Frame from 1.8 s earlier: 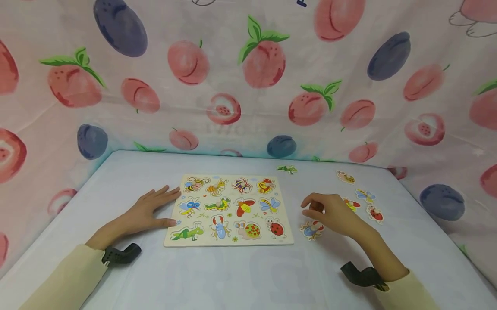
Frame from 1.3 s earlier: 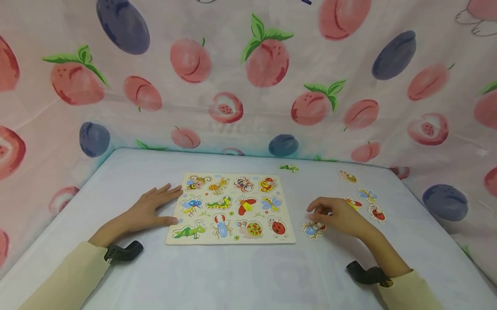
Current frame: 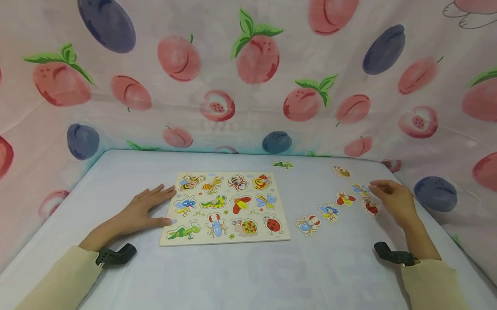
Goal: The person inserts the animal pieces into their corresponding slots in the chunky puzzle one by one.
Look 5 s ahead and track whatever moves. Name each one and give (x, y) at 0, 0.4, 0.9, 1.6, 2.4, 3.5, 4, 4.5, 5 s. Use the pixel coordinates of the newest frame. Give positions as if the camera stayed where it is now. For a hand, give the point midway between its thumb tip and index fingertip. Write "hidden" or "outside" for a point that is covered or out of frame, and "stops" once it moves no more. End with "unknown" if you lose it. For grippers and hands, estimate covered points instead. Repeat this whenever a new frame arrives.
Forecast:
blue fly puzzle piece: (329, 212) (329, 212) (329, 212) (328, 213) (327, 212) (307, 205) (283, 197) (253, 199) (234, 198)
right hand: (371, 184) (360, 187) (336, 203) (329, 212) (327, 210) (306, 203) (284, 195) (253, 197) (234, 196)

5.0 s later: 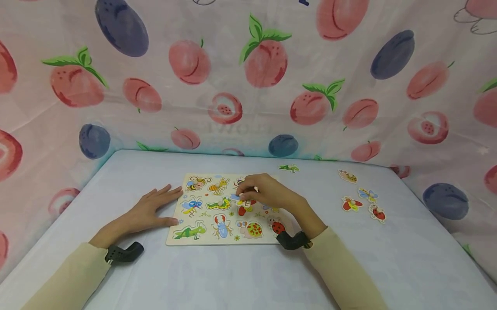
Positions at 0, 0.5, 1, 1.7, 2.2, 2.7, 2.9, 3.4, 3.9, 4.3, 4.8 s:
blue fly puzzle piece: (240, 200) (224, 200) (208, 203) (192, 209) stops
right hand: (240, 198) (224, 199) (208, 202) (193, 206) stops

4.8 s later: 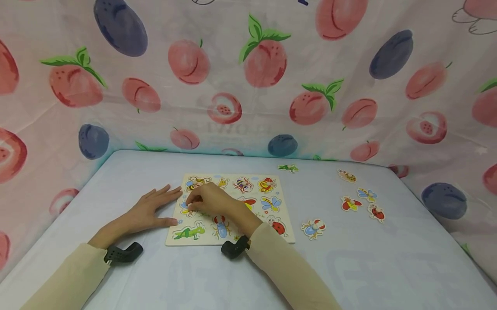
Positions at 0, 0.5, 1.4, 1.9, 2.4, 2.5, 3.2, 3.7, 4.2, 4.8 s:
right hand: (189, 206) (190, 206) (207, 195) (244, 190) (286, 181) (295, 178) (344, 185) (357, 191) (351, 201) (351, 202)

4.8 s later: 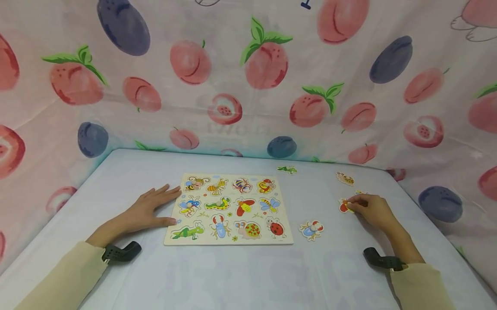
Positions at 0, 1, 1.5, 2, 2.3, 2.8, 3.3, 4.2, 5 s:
red-winged firefly puzzle piece: (348, 205) (344, 201) (335, 199) (322, 199) (312, 197) (291, 193) (272, 194) (249, 200) (245, 207)
right hand: (348, 204) (344, 198) (335, 197) (323, 198) (311, 196) (290, 191) (271, 191) (249, 197) (245, 204)

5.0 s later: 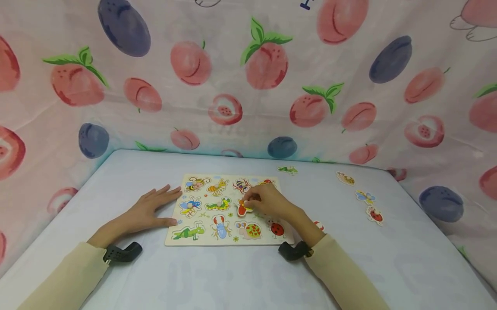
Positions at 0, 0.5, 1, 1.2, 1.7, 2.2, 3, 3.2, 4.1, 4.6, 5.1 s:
right hand: (246, 205) (245, 206) (245, 205) (245, 205) (244, 205) (244, 205) (266, 196) (277, 197) (325, 196) (362, 187) (370, 193)

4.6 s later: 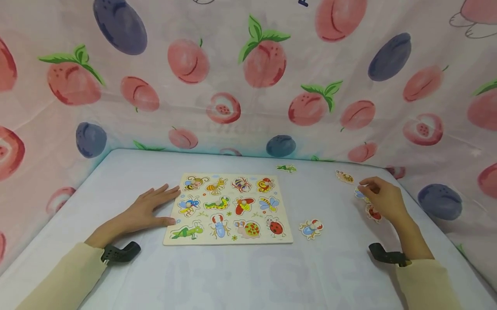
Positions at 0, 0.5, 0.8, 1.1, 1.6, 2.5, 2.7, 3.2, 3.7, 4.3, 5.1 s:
blue-winged dragonfly puzzle piece: (361, 194) (361, 194) (363, 196) (364, 195) (364, 194) (363, 194) (363, 195) (357, 182) (333, 181) (315, 182) (284, 183)
right hand: (360, 186) (369, 192) (367, 194) (368, 194) (368, 194) (365, 193) (366, 191) (362, 181) (338, 182) (319, 181) (289, 183)

